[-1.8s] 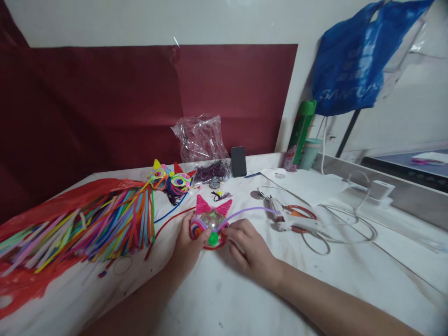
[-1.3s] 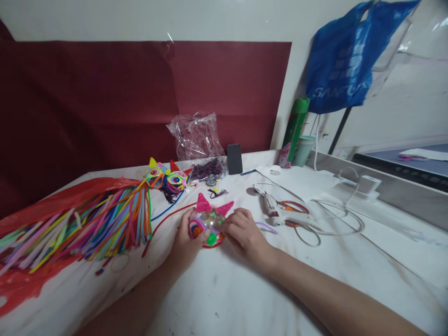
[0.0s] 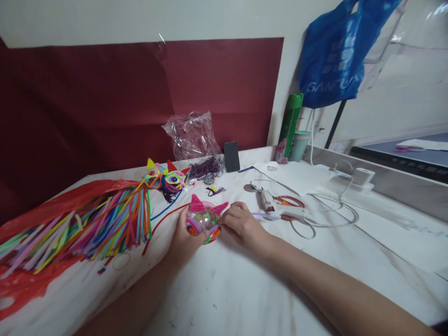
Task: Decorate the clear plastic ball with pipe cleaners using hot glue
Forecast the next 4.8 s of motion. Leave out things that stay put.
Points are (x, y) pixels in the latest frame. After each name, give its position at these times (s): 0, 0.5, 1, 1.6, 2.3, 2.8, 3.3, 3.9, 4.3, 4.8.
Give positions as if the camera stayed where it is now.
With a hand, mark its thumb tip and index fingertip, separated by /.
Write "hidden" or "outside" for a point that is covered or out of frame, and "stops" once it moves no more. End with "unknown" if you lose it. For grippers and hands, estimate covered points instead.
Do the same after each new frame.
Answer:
clear plastic ball decorated with pink ears: (205, 221) (206, 221) (204, 222) (202, 221) (198, 219) (199, 217) (199, 218) (197, 211) (193, 211) (190, 213)
light purple pipe cleaner: (255, 215) (255, 218) (235, 217) (219, 215) (231, 205) (232, 201) (234, 198) (223, 183) (220, 183) (211, 183)
white hot glue gun: (267, 202) (267, 202) (267, 202) (267, 202) (267, 202) (267, 202) (267, 202) (265, 198) (267, 203) (281, 200)
left hand: (206, 229)/(191, 205) (207, 231)/(193, 205) (205, 231)/(193, 206) (198, 226)/(195, 206) (199, 223)/(188, 206) unknown
right hand: (221, 223)/(218, 227) (218, 223)/(218, 225) (223, 220)/(220, 223) (225, 221)/(222, 222) (229, 224)/(221, 222) (221, 230)/(211, 218) (219, 232)/(210, 218) (267, 212)/(260, 205) (285, 214)/(275, 207) (271, 215)/(268, 212)

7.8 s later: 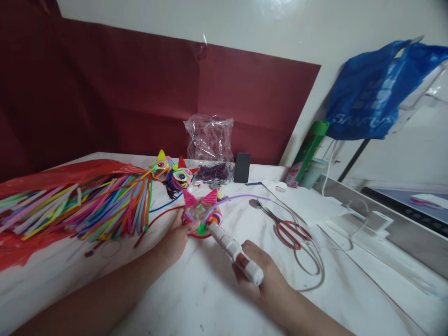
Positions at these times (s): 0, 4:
white hot glue gun: (235, 254) (253, 235)
right hand: (238, 267)/(245, 277) (251, 255)/(246, 258)

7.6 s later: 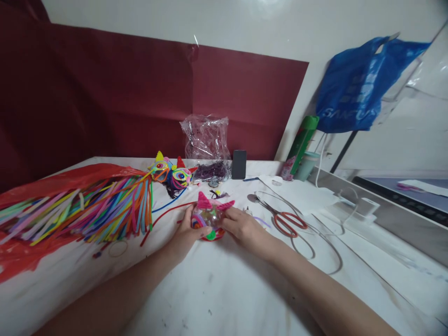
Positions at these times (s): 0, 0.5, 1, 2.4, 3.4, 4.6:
light purple pipe cleaner: (258, 219) (257, 219) (260, 227) (226, 218) (237, 229) (235, 227)
left hand: (210, 227)/(199, 201) (206, 221)/(202, 202) (215, 227)/(200, 202) (213, 225)/(199, 202) (207, 221)/(199, 201) (204, 217)/(199, 204)
right hand: (223, 224)/(217, 229) (224, 224)/(218, 228) (222, 225)/(220, 228) (226, 219)/(230, 220) stops

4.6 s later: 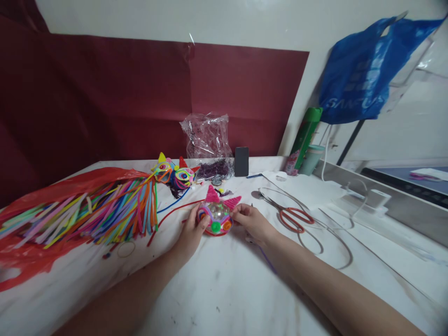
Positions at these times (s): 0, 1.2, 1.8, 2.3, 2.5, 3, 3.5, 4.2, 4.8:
clear plastic ball decorated with pink ears: (216, 214) (214, 214) (210, 207) (211, 210) (209, 209) (202, 206) stops
light purple pipe cleaner: (240, 225) (245, 228) (248, 223) (244, 219) (244, 217) (230, 207) stops
white hot glue gun: (257, 217) (257, 217) (257, 217) (255, 227) (263, 223) (278, 212) (215, 244) (221, 241) (225, 239)
left hand: (209, 216)/(203, 203) (218, 226)/(201, 200) (213, 217)/(196, 197) (213, 221)/(198, 199) (211, 220)/(196, 199) (207, 216)/(188, 199) stops
right hand: (229, 215)/(235, 216) (232, 208)/(240, 212) (291, 205)/(295, 210) (276, 242)/(260, 231) (282, 239)/(270, 231) (278, 222)/(273, 217) (236, 251)/(240, 258) stops

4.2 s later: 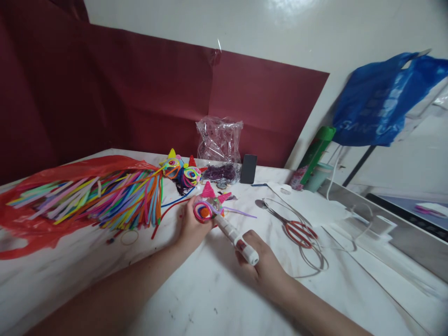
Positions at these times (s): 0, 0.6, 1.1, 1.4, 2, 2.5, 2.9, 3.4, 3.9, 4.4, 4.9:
clear plastic ball decorated with pink ears: (209, 205) (208, 206) (209, 206) (207, 206) (207, 204) (213, 209) (215, 209) stops
light purple pipe cleaner: (236, 211) (237, 212) (236, 212) (235, 212) (235, 206) (240, 213) (243, 214) stops
white hot glue gun: (236, 239) (237, 239) (237, 238) (246, 243) (271, 218) (267, 220) stops
right hand: (239, 253)/(242, 261) (240, 254)/(242, 262) (240, 255)/(243, 261) (246, 251)/(246, 258) (279, 230)/(277, 230) (239, 231)/(226, 223) (231, 231)/(219, 221) (229, 233)/(220, 223) stops

